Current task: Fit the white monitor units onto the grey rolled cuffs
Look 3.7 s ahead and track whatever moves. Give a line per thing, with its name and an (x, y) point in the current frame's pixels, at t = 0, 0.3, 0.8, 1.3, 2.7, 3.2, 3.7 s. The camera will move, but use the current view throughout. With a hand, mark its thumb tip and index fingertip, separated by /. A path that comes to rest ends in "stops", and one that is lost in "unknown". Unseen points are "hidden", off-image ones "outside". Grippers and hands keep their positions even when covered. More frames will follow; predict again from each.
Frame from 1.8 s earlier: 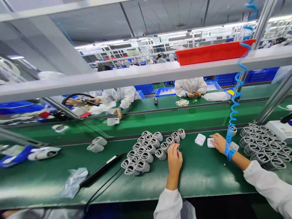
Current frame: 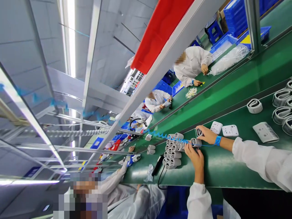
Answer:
grey rolled cuff: (199, 132) (203, 126) stops
grey rolled cuff: (196, 142) (196, 142) (198, 145) (199, 142) (206, 154) stops
grey rolled cuff: (187, 144) (188, 145) (189, 145) (191, 146) (197, 142) (198, 141) (198, 140)
grey rolled cuff: (181, 147) (181, 147) (181, 147) (182, 149) (193, 150) (193, 149) (190, 148)
left hand: (195, 149)/(190, 142) (193, 149)/(192, 144) (193, 149)/(192, 145) (195, 149)/(190, 146) (194, 149)/(192, 145) (191, 148)/(189, 145) (192, 149)/(184, 145)
right hand: (198, 137)/(195, 130) (196, 138)/(192, 129) (198, 150)/(193, 143) (199, 147)/(193, 140) (199, 148)/(193, 141) (198, 146)/(195, 139) (195, 143)/(196, 138)

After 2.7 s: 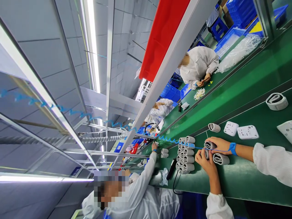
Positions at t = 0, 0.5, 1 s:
left hand: (207, 152)/(204, 149) (204, 152)/(201, 148) (205, 153)/(196, 148)
right hand: (213, 152)/(205, 144) (211, 149)/(208, 142) (207, 146)/(208, 141)

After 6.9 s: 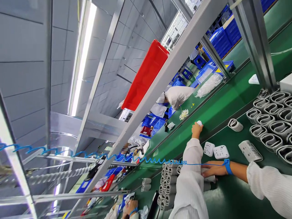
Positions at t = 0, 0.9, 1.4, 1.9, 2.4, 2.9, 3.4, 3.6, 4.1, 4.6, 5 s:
white monitor unit: (199, 123) (197, 200) (201, 176) (194, 162) (190, 165) (193, 166) (193, 166) (192, 164) (189, 167) (188, 171) (195, 171)
grey rolled cuff: (210, 179) (213, 164) (214, 156) (211, 153) (208, 158) (207, 160) (206, 158) (203, 156) (205, 161) (203, 164) (203, 160)
left hand: (203, 126)/(198, 124) (199, 211)/(198, 186) (208, 176)/(196, 162) (197, 157)/(196, 146) (198, 165)/(197, 152) (202, 171)/(200, 153) (208, 167)/(199, 150) (205, 161)/(201, 149) (208, 154)/(209, 148) (211, 155)/(209, 149) (210, 157)/(209, 148)

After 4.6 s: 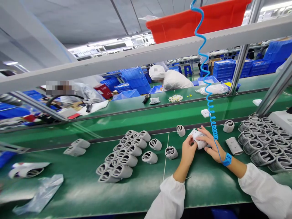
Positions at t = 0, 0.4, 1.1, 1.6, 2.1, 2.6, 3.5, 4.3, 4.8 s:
white monitor unit: (196, 136) (202, 140) (203, 141) (202, 143) (197, 148) (187, 136) (169, 107) stops
white monitor unit: (206, 113) (206, 113) (206, 113) (206, 113) (206, 113) (206, 113) (206, 113) (174, 139) (174, 139)
grey rolled cuff: (201, 141) (204, 137) (205, 138) (203, 139) (196, 143) (189, 138) (168, 104) stops
left hand: (199, 141)/(198, 136) (201, 141)/(200, 135) (202, 143)/(201, 138) (203, 144)/(203, 138) (203, 144)/(203, 139) (195, 137)/(189, 130) (195, 139)/(197, 133) (186, 133)/(193, 128) (186, 133)/(193, 130)
right hand: (203, 147)/(196, 139) (205, 133)/(199, 131) (204, 139)/(200, 135) (204, 143)/(201, 137) (206, 145)/(203, 138) (196, 135)/(195, 132) (176, 118)/(174, 110) (192, 137)/(185, 126) (180, 134)/(176, 126)

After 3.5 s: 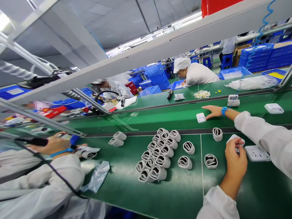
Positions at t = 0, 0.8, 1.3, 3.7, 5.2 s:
white monitor unit: (201, 117) (240, 141) (234, 141) hidden (226, 148)
grey rolled cuff: (218, 134) (218, 134) (217, 133) (243, 143) (253, 149)
left hand: (241, 147)/(243, 140) (229, 137)/(237, 133) (227, 137)/(237, 135) unknown
right hand: (207, 116)/(204, 107) (243, 145)/(229, 130) (219, 137)/(211, 127) (243, 150)/(238, 139) (255, 143)/(242, 137)

